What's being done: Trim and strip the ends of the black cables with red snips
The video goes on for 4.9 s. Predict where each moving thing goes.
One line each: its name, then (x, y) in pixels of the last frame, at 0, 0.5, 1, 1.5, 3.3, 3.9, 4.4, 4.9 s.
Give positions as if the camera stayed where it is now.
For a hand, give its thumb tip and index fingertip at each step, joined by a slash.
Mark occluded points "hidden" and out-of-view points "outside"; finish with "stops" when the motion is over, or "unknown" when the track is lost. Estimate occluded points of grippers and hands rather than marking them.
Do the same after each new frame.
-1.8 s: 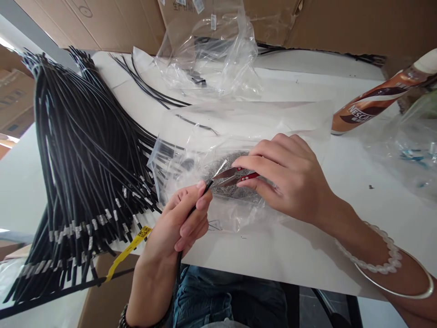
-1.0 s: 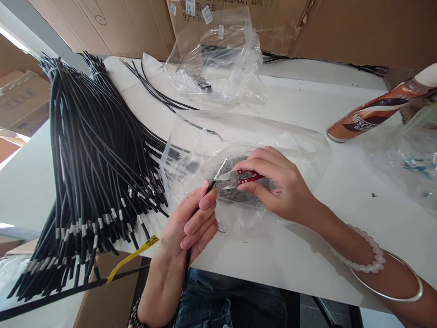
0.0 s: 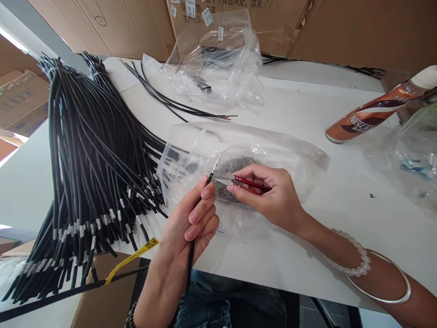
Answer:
red thread snips: (242, 182) (240, 181) (244, 181) (248, 182) (257, 283) (280, 299) (293, 326) hidden
black cable with stripped end: (197, 210) (199, 208) (203, 208) (198, 210) (183, 259) outside outside hidden
left hand: (205, 180)/(204, 197) (208, 180)/(207, 195) (211, 180)/(214, 188) (204, 181)/(205, 189) (191, 238)/(173, 276) unknown
right hand: (229, 190)/(235, 189) (225, 191)/(233, 187) (229, 181)/(234, 187) (230, 183)/(237, 187) (255, 307)/(244, 269) unknown

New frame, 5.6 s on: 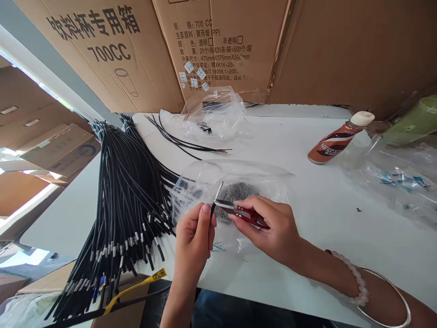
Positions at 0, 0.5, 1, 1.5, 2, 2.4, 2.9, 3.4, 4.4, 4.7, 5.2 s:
red thread snips: (241, 212) (242, 204) (250, 195) (261, 196) (253, 227) (248, 215) (247, 210) (246, 210) (255, 206) (243, 207) (244, 201)
black cable with stripped end: (210, 217) (212, 208) (217, 207) (209, 228) (213, 229) (216, 223) (216, 219) (216, 218) (220, 219) (218, 216) (220, 208)
left hand: (207, 202)/(212, 228) (213, 194)/(216, 217) (220, 200)/(222, 218) (211, 223)/(213, 232) (213, 226)/(212, 240) (215, 220)/(214, 236) (218, 216)/(217, 230) (217, 217)/(216, 231) (221, 216)/(219, 233) (221, 210)/(218, 228) (224, 204)/(222, 219)
right hand: (233, 213)/(236, 212) (232, 204)/(236, 210) (242, 196)/(249, 198) (252, 194)/(260, 198) (248, 232)/(250, 221) (241, 217)/(246, 213) (240, 211)/(245, 212) (239, 212)/(244, 213) (244, 209)/(247, 202) (236, 210)/(241, 209) (233, 205)/(238, 207)

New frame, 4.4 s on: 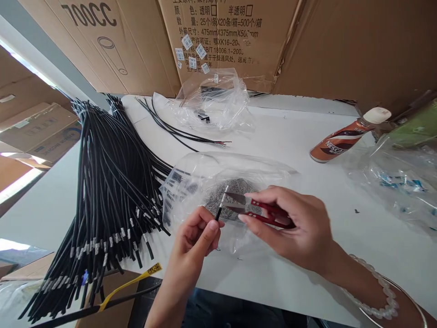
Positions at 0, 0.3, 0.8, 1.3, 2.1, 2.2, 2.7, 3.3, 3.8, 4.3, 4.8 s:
red thread snips: (258, 210) (243, 209) (243, 200) (244, 199) (241, 201) (241, 201) (238, 205) (237, 211) stops
black cable with stripped end: (216, 220) (214, 217) (216, 208) (217, 206) (219, 209) (219, 209) (219, 210) (219, 215) stops
left hand: (218, 218)/(215, 235) (218, 211)/(214, 230) (222, 204)/(218, 220) (222, 203)/(220, 218) (226, 206)/(224, 219) (226, 206)/(224, 219) (226, 207)/(224, 219) (226, 213)/(225, 220) (227, 209)/(224, 221) stops
right hand: (245, 212)/(249, 205) (235, 212)/(240, 211) (231, 204)/(236, 206) (231, 202)/(241, 208) (234, 204)/(241, 205) (235, 205)/(241, 206) (235, 208)/(240, 209) (230, 216)/(238, 218) stops

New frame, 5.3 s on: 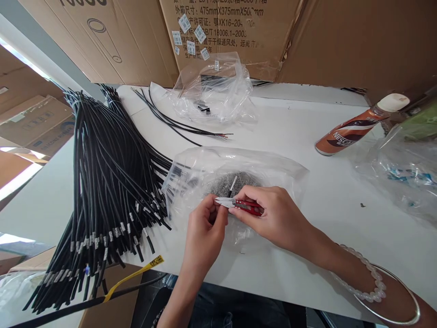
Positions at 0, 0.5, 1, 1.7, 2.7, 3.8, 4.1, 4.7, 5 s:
red thread snips: (240, 204) (239, 205) (247, 187) (256, 190) (247, 225) (253, 214) stops
black cable with stripped end: (220, 209) (220, 209) (224, 205) (223, 201) (210, 225) (214, 223) stops
left hand: (228, 204)/(226, 217) (229, 203)/(226, 216) (232, 201)/(228, 215) (229, 197)/(226, 211) (209, 224)/(214, 232) (214, 221)/(217, 230) stops
right hand: (232, 209)/(237, 214) (231, 207)/(237, 213) (239, 185)/(246, 189) (251, 189)/(258, 193) (238, 229)/(248, 218) (240, 219)/(255, 219) (242, 217)/(256, 223) (243, 214)/(258, 220) (242, 212)/(257, 219)

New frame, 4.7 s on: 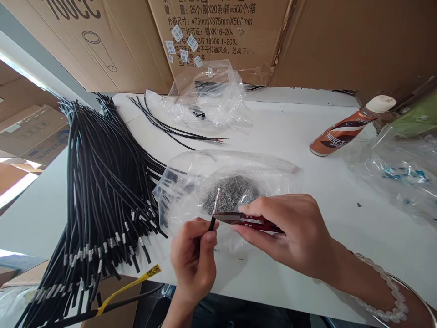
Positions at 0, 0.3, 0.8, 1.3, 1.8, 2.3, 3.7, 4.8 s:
red thread snips: (246, 220) (246, 220) (246, 221) (246, 219) (246, 220) (246, 205) (248, 201) (250, 201)
black cable with stripped end: (210, 231) (209, 231) (208, 230) (210, 230) (210, 229) (213, 219) (214, 211) (211, 211)
left hand: (210, 231)/(216, 234) (210, 231)/(215, 237) (209, 228)/(214, 233) (209, 229)/(213, 239) (209, 228)/(213, 237) (214, 219)/(219, 226) (214, 211)/(218, 222) (213, 212)/(217, 222)
right hand: (236, 222)/(253, 227) (235, 220)/(252, 225) (236, 224)/(253, 228) (235, 223)/(248, 223) (236, 225)/(251, 224) (230, 214)/(249, 213) (232, 211)/(250, 209) (236, 221)/(257, 211)

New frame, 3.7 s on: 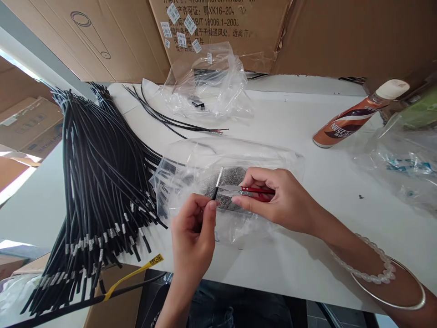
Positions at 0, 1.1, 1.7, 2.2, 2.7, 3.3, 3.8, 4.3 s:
red thread snips: (247, 191) (249, 192) (248, 192) (247, 194) (241, 192) (243, 190) (253, 181) (240, 196)
left hand: (212, 202)/(217, 213) (211, 203)/(215, 212) (215, 203)/(218, 213) (213, 204)/(217, 214) (214, 202)/(218, 212) (216, 200)/(218, 213) (218, 203)/(217, 220) (215, 209)/(217, 223)
right hand: (231, 201)/(249, 200) (235, 212)/(256, 201) (234, 205)/(254, 203) (233, 202)/(252, 201) (225, 197)/(243, 200) (227, 198)/(247, 199) (241, 183)/(259, 188) (231, 201)/(247, 203)

